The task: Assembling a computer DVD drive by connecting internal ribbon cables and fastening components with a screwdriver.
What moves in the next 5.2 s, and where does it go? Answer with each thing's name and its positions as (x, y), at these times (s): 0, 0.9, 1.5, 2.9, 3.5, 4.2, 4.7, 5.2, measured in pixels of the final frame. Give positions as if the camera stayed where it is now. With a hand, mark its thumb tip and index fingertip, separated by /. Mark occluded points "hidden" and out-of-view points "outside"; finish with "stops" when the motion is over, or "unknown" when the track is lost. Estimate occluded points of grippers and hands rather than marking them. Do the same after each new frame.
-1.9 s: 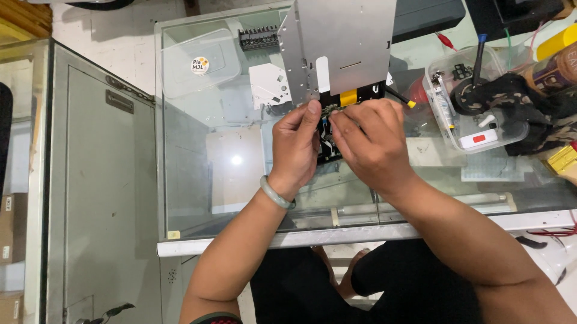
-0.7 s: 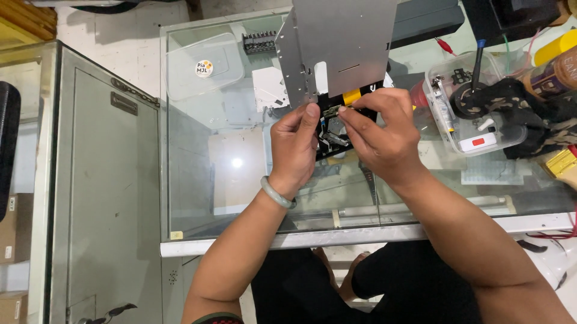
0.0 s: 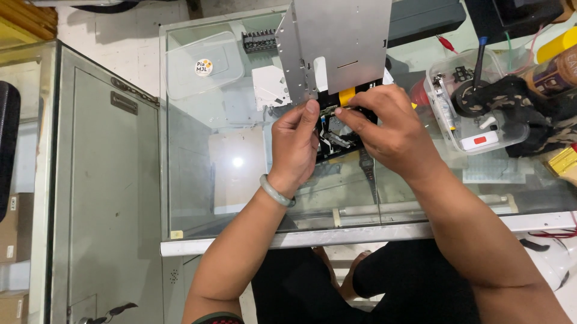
DVD drive with silver cover and black tray: (341, 81) (340, 81) (340, 80) (340, 84) (344, 87) (351, 92) stops
left hand: (313, 101)/(320, 104) (312, 101)/(320, 107) (314, 101)/(321, 101) (319, 111)/(321, 103) (322, 113)/(323, 107) (326, 118)/(329, 113) (324, 118)/(326, 112) (325, 123)/(327, 108)
right hand: (349, 106)/(337, 112) (336, 116)/(327, 115) (335, 119)/(325, 113) (361, 109)/(380, 75) (358, 112)/(374, 78) (354, 118)/(363, 96) (356, 117)/(362, 103) (358, 112)/(364, 101)

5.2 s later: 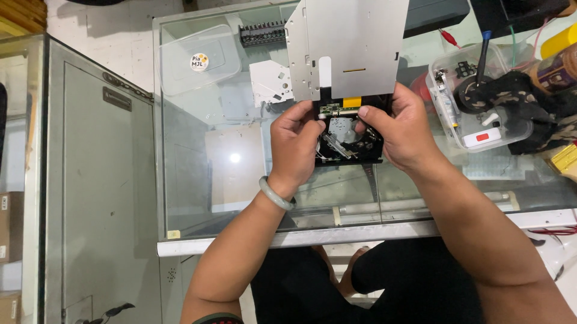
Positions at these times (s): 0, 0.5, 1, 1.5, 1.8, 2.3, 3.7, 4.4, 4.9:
right hand: (357, 108)/(363, 97) (357, 110)/(363, 98) (356, 113)/(357, 100) (356, 118)/(357, 104) (358, 118)/(357, 110) (357, 118)/(358, 111) (360, 109)/(366, 107) (351, 101)/(358, 100) (356, 101)/(361, 101)

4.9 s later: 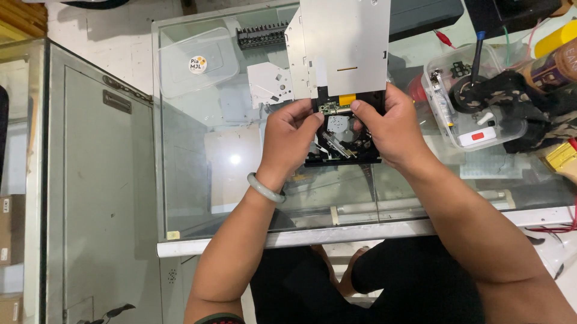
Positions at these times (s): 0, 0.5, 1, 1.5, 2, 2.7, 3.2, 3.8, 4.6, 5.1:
DVD drive with silver cover and black tray: (345, 83) (353, 78) (356, 79) (371, 75) (339, 94) (334, 98) (335, 96) (313, 77) (304, 75) (305, 80)
left hand: (320, 115)/(324, 99) (330, 114)/(310, 107) (312, 116)/(309, 92) (334, 117)/(325, 106) (303, 96)/(297, 91) (330, 115)/(309, 91) (327, 118)/(310, 92) (310, 106)/(292, 92) (305, 103)/(287, 92) (308, 110)/(290, 100)
right hand: (352, 102)/(357, 102) (358, 97)/(361, 97) (360, 96)/(366, 93) (370, 90)/(376, 88) (343, 106)/(348, 103) (340, 115)/(345, 101) (345, 115)/(345, 92) (323, 134)/(322, 124) (325, 124)/(317, 117) (329, 128)/(322, 126)

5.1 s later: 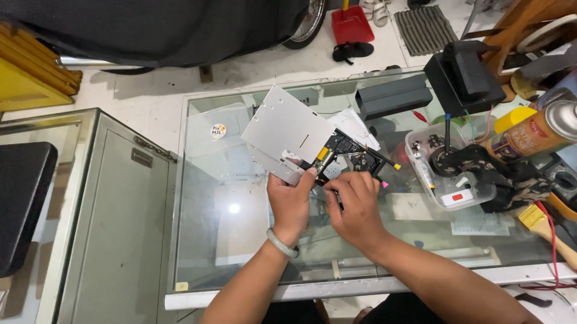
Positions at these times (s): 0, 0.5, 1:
DVD drive with silver cover and black tray: (310, 148) (314, 148) (338, 108)
left hand: (312, 171)/(296, 162) (313, 172)/(294, 159) (329, 136)/(311, 116)

